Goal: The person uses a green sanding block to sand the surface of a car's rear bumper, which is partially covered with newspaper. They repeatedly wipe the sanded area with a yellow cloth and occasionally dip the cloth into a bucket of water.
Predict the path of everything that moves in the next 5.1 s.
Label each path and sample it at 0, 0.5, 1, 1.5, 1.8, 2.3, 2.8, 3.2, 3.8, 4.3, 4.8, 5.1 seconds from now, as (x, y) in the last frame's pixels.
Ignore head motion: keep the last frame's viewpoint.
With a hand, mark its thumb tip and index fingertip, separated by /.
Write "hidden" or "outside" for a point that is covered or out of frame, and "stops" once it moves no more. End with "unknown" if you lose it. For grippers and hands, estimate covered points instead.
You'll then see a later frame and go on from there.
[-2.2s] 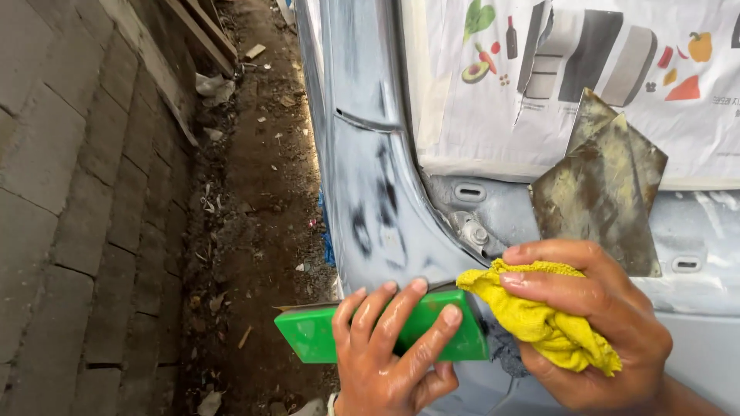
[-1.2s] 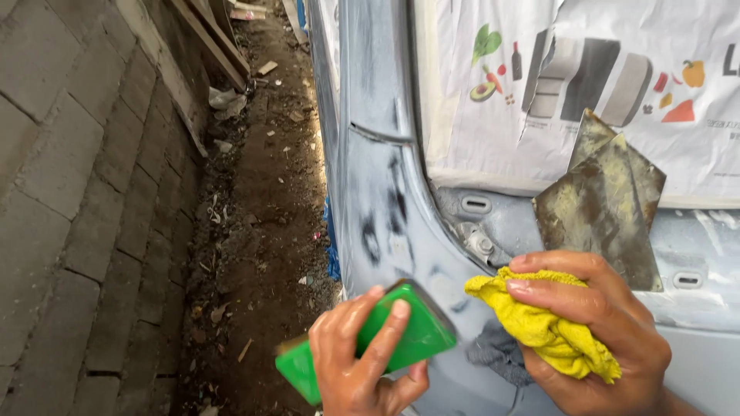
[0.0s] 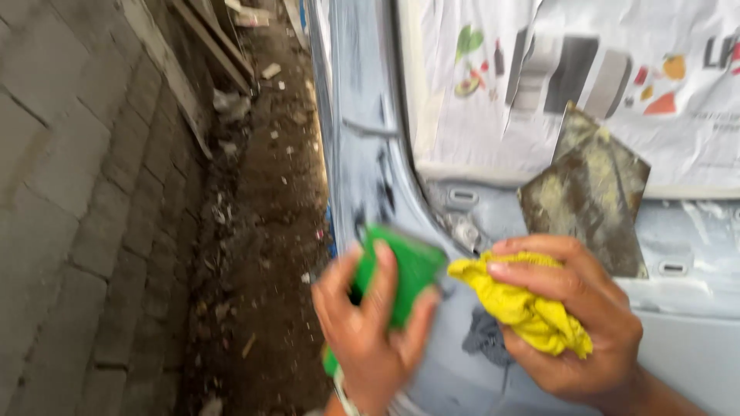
green sanding block: (385, 295) (396, 300) (383, 307) (397, 323) (397, 325) (363, 261) (367, 291) (377, 307) (323, 218) (312, 233) (298, 206) (285, 210)
yellow cloth bunched with a gray rag: (523, 303) (526, 297) (528, 292) (532, 291) (533, 287) (531, 289) (530, 284) (531, 279) (512, 289) (495, 287) (463, 279) (451, 284)
left hand: (434, 295)/(386, 248) (452, 288)/(398, 234) (438, 312)/(408, 264) (464, 337)/(448, 287) (458, 330)/(435, 277) (430, 275)/(388, 218) (428, 288)/(394, 234) (441, 307)/(410, 249) (386, 221)/(349, 156) (374, 233)/(348, 162) (373, 243)/(357, 165) (364, 253)/(353, 174)
right hand: (502, 308)/(502, 264) (498, 297)/(506, 257) (500, 297)/(509, 259) (509, 292)/(515, 254) (509, 289)/(515, 251) (504, 291)/(511, 253) (502, 287)/(512, 247) (504, 282)/(517, 244) (490, 288)/(504, 251) (476, 289)/(487, 251) (444, 298)/(448, 251) (437, 295)/(439, 251)

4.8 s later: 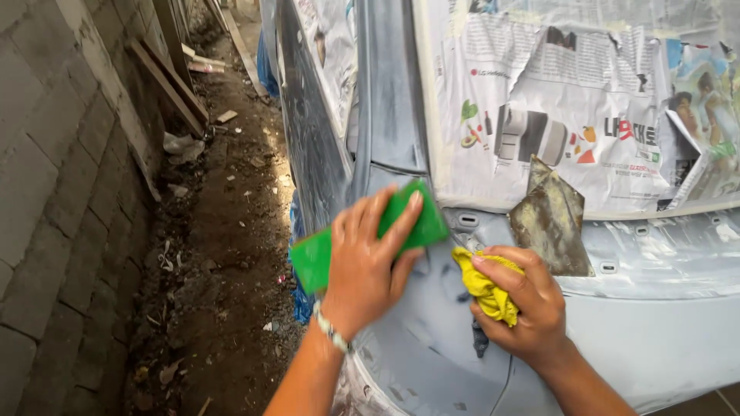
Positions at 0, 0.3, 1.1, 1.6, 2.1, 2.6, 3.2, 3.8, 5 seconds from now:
green sanding block: (370, 236) (357, 239) (346, 269) (365, 327) (380, 348) (384, 400) outside outside outside
yellow cloth bunched with a gray rag: (488, 284) (480, 288) (473, 286) (468, 285) (464, 277) (380, 312) (444, 365) stops
left hand: (421, 262)/(421, 206) (414, 270)/(418, 212) (388, 276)/(359, 231) (412, 304)/(385, 260) (414, 346)/(377, 310) (378, 369)/(351, 348) (452, 399)/(392, 402) (457, 405)/(401, 410) (451, 401)/(398, 406)
right hand: (472, 301)/(480, 263) (466, 300)/(474, 263) (457, 293)/(462, 260) (453, 291)/(458, 260) (456, 286)/(453, 254) (385, 349)/(373, 293) (457, 367)/(427, 362) (458, 375)/(433, 368) (460, 378)/(435, 367)

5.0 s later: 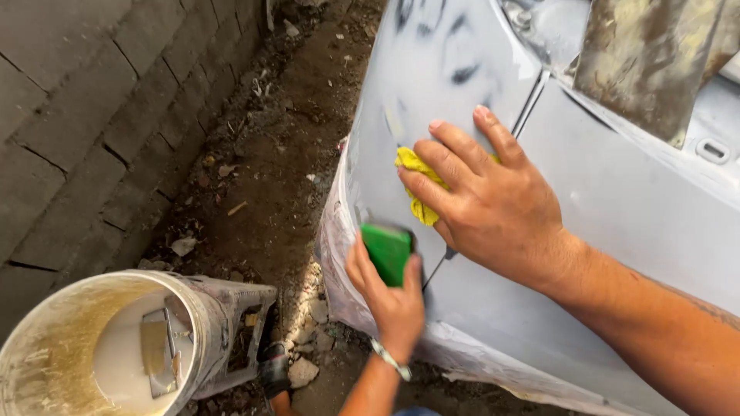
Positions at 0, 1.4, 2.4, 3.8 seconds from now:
left hand: (416, 256)/(357, 232) (420, 262)/(363, 237) (412, 249)/(351, 223) (408, 236)/(350, 218)

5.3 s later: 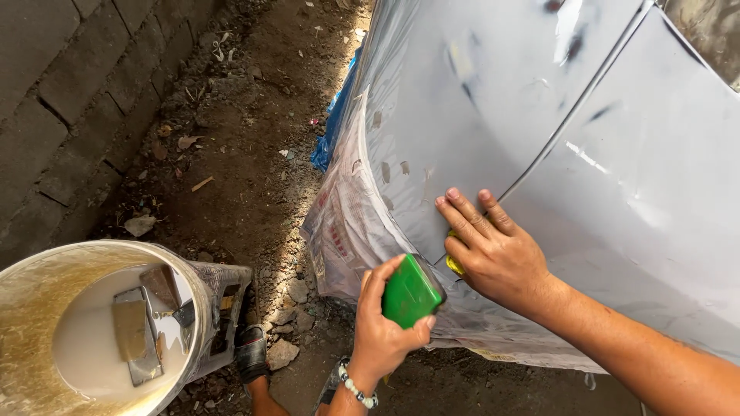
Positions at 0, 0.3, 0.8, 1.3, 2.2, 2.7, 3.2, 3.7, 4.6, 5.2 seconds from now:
green sanding block: (409, 303) (409, 280) (441, 254) (446, 233) (393, 198) (388, 194) (388, 176) (405, 219) (414, 215) (426, 224)
yellow cloth bunched with a gray rag: (456, 259) (471, 260) (556, 160) (537, 164) (530, 175) (528, 181) (530, 182) (528, 181) stops
left hand: (429, 320)/(401, 259) (435, 282)/(392, 234) (479, 265)/(449, 212) (477, 254)/(452, 202) (434, 240)/(453, 211) (431, 234)/(449, 210) (430, 229)/(451, 204) (442, 231)/(417, 193) (440, 222)/(411, 184) (452, 223)/(427, 181)
right hand: (456, 251)/(465, 244) (466, 263)/(474, 248) (528, 167)/(548, 162) (512, 161)/(527, 154) (508, 171)/(513, 159) (506, 174)/(514, 167) (509, 176)/(518, 168) (509, 173)/(523, 169) (509, 171)/(527, 161) (505, 171)/(527, 160)

